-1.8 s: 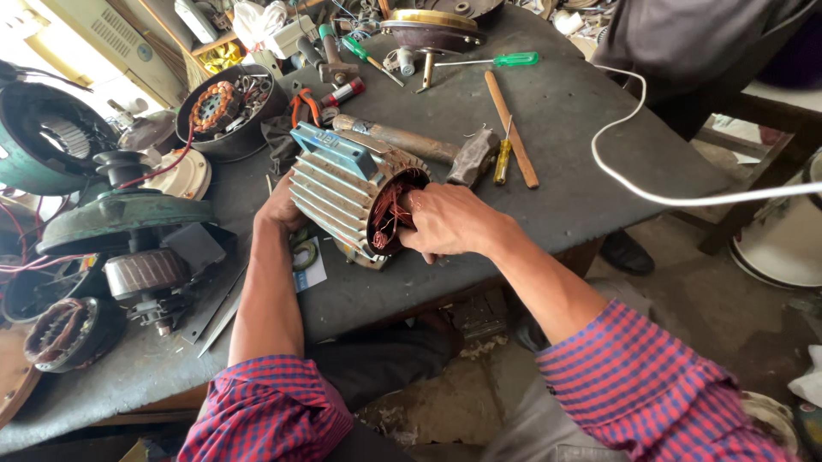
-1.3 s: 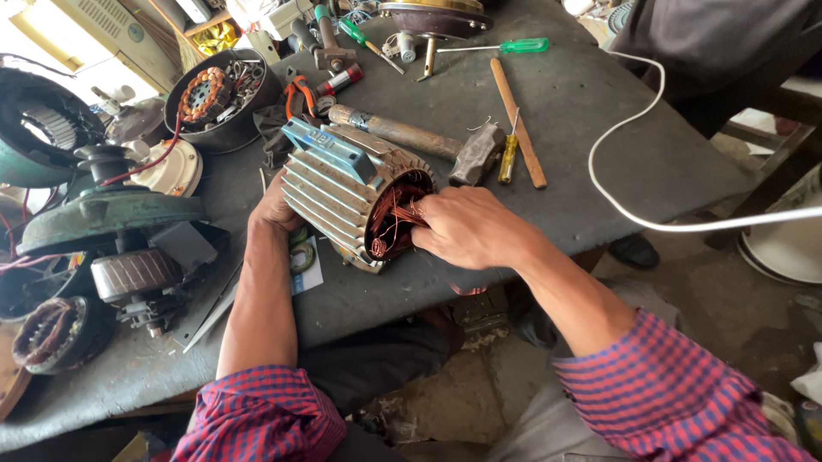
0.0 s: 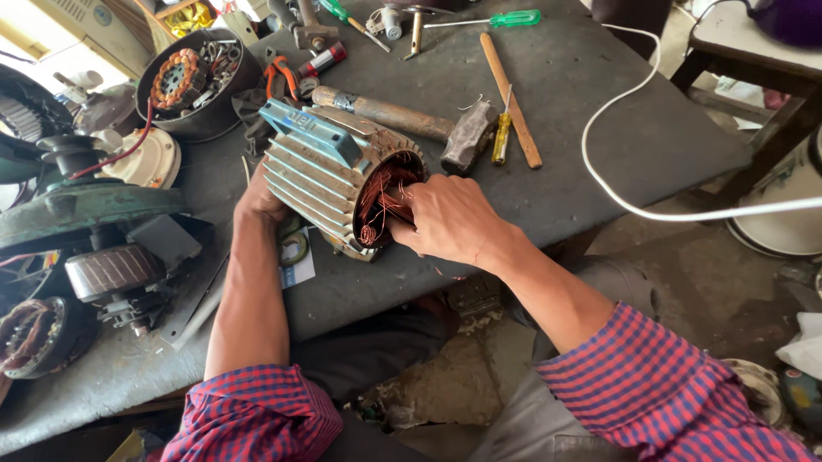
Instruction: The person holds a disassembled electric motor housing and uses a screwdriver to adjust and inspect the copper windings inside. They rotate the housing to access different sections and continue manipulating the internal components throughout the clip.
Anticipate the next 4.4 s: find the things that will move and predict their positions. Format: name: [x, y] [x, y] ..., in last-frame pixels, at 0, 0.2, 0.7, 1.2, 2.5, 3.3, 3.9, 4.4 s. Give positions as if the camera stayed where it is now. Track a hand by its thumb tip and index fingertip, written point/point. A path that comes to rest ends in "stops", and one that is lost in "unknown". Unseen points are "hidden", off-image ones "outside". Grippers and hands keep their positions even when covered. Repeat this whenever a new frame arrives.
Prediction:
finned electric motor housing with copper windings: [340, 180] [340, 181] [331, 195] [317, 205] [307, 214] [310, 210] [313, 209] [323, 198]
left hand: [300, 148]/[308, 137] [291, 146]/[303, 139] [290, 176]/[302, 169] [277, 171]/[292, 137] [243, 206]/[255, 191] [254, 195]/[263, 179] [258, 200]/[275, 183] [281, 167]/[300, 129]
right hand: [396, 223]/[406, 214] [399, 226]/[422, 220] [402, 241]/[397, 233] [383, 268]/[381, 228] [380, 260]/[375, 227] [373, 253]/[369, 233] [380, 261]/[380, 229] [379, 256]/[373, 220]

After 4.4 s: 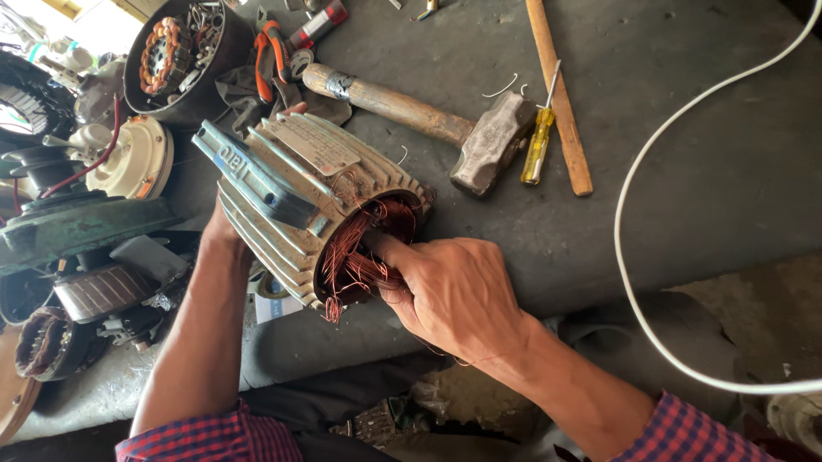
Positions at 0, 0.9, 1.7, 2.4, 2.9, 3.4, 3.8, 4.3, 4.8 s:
left hand: [267, 171]/[297, 113] [289, 157]/[310, 102] [282, 158]/[297, 151] [283, 186]/[300, 161] [271, 189]/[300, 141] [268, 193]/[281, 150] [262, 197]/[281, 168] [267, 185]/[280, 153] [268, 189]/[286, 168]
right hand: [381, 283]/[374, 240] [369, 268]/[380, 243] [377, 267]/[400, 263] [385, 288]/[388, 258] [385, 291]/[387, 249] [379, 281]/[378, 252] [381, 300]/[379, 245] [381, 292]/[375, 247] [385, 303]/[384, 252]

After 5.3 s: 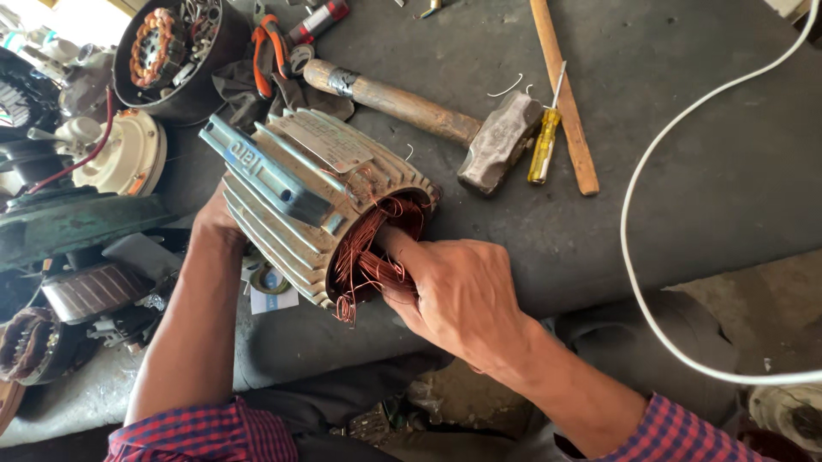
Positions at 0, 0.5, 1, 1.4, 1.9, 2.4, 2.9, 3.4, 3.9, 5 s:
finned electric motor housing with copper windings: [324, 205] [323, 207] [325, 207] [325, 210] [325, 206] [321, 202] [318, 191] [320, 190] [321, 187] [342, 166]
left hand: [267, 188]/[285, 153] [269, 182]/[283, 169] [269, 190]/[284, 169] [267, 190]/[287, 169] [274, 167]/[327, 113] [264, 180]/[286, 114] [274, 162]/[287, 133] [288, 147]/[315, 145] [298, 134]/[330, 136] [298, 141]/[318, 138]
right hand: [384, 284]/[389, 249] [407, 298]/[390, 261] [392, 289]/[393, 269] [408, 301]/[401, 274] [387, 286]/[403, 257] [380, 276]/[383, 240] [376, 261]/[371, 232] [371, 261]/[388, 244] [368, 251]/[388, 240] [453, 271]/[428, 218]

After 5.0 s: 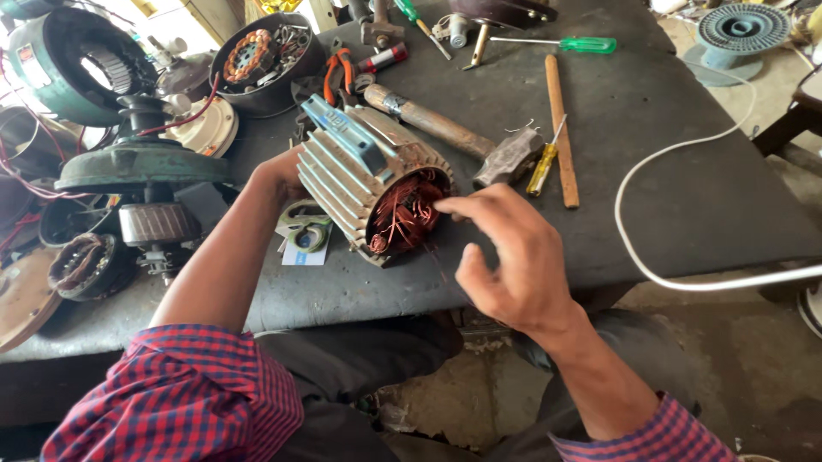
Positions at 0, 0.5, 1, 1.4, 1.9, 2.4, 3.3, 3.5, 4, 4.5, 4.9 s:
finned electric motor housing with copper windings: [372, 181] [378, 177] [382, 174] [385, 174] [393, 169] [393, 166] [397, 166] [394, 166] [392, 166] [400, 158] [393, 157]
yellow-handled screwdriver: [546, 160] [546, 160] [546, 160] [546, 160] [546, 160] [546, 160] [546, 160] [546, 160] [546, 160] [541, 165] [578, 150]
left hand: [342, 152]/[358, 155] [349, 155]/[357, 153] [357, 157]/[366, 153] [357, 153]/[366, 149] [357, 151]/[365, 150] [361, 149]/[369, 146] [363, 149]/[372, 143] [361, 150]/[369, 145] [361, 148]/[369, 146] [372, 138]/[382, 136] [369, 138]/[381, 136]
right hand: [461, 247]/[450, 203] [386, 256]/[388, 233] [381, 252]/[388, 229] [384, 258]/[386, 213] [349, 302]/[335, 248] [375, 313]/[349, 279] [441, 255]/[431, 247] [440, 238]/[443, 203] [472, 236]/[454, 200] [525, 183]/[534, 131] [579, 156]/[572, 128]

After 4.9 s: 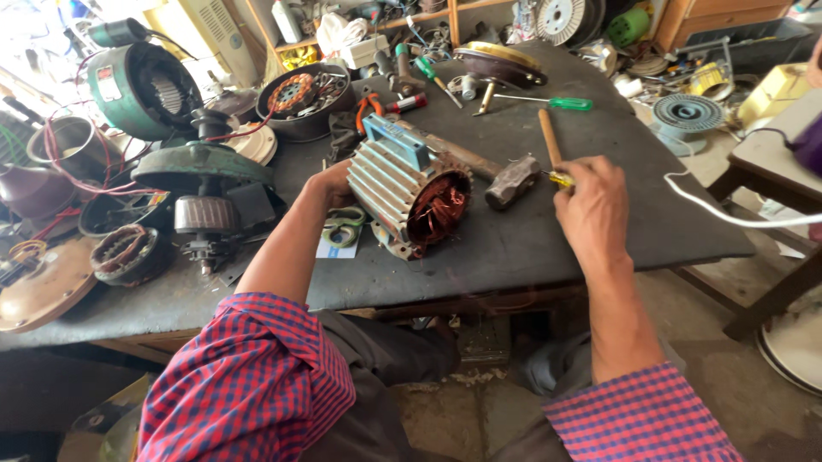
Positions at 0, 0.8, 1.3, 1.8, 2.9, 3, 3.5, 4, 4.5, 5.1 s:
yellow-handled screwdriver: [565, 182] [470, 201] [454, 198] [453, 202] [470, 205] [469, 207] [453, 201] [453, 204] [456, 199] [468, 214]
left hand: [387, 169]/[396, 169] [385, 170]/[390, 169] [392, 164]/[398, 167] [396, 166]/[400, 168] [363, 189]/[367, 148] [363, 190]/[366, 150] [364, 191]/[361, 150] [363, 189]/[367, 156] [361, 187]/[379, 167] [368, 186]/[385, 173]
right hand: [565, 188]/[560, 166] [461, 208]/[462, 189] [461, 212]/[457, 199] [458, 213]/[458, 205] [461, 208]/[456, 194] [462, 212]/[457, 198] [456, 215]/[456, 204] [453, 217]/[466, 214] [457, 218]/[468, 213] [473, 220]/[466, 205]

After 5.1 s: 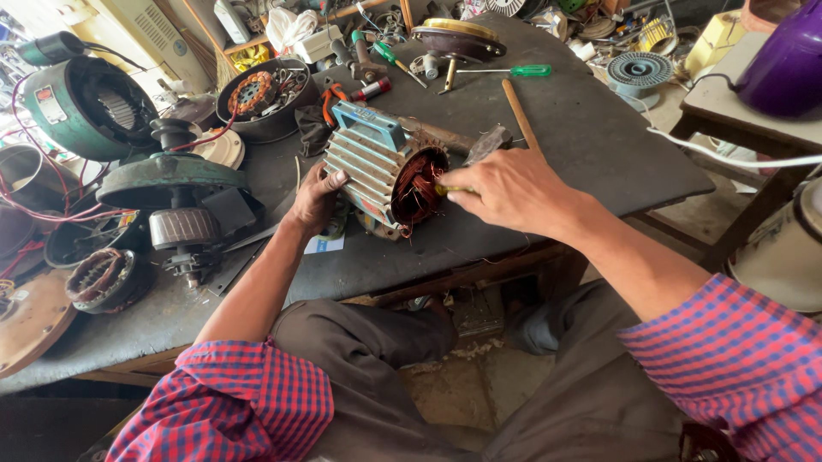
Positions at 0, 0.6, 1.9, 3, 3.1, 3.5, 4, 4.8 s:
finned electric motor housing with copper windings: [384, 168] [382, 167] [341, 208] [351, 201] [354, 200] [370, 186] [381, 172] [386, 168]
yellow-handled screwdriver: [444, 189] [439, 173] [423, 198] [435, 201] [424, 205] [422, 196] [425, 184] [439, 193]
left hand: [342, 176]/[357, 161] [341, 176]/[357, 161] [291, 218]/[303, 181] [303, 211]/[314, 178] [305, 209]/[318, 177] [320, 195]/[339, 175] [336, 181]/[353, 163] [341, 178]/[358, 163]
right hand: [450, 195]/[442, 181] [444, 179]/[438, 168] [433, 215]/[428, 191] [449, 219]/[439, 198] [438, 221]/[428, 199] [436, 205]/[428, 191] [442, 196]/[440, 192] [450, 203]/[441, 188]

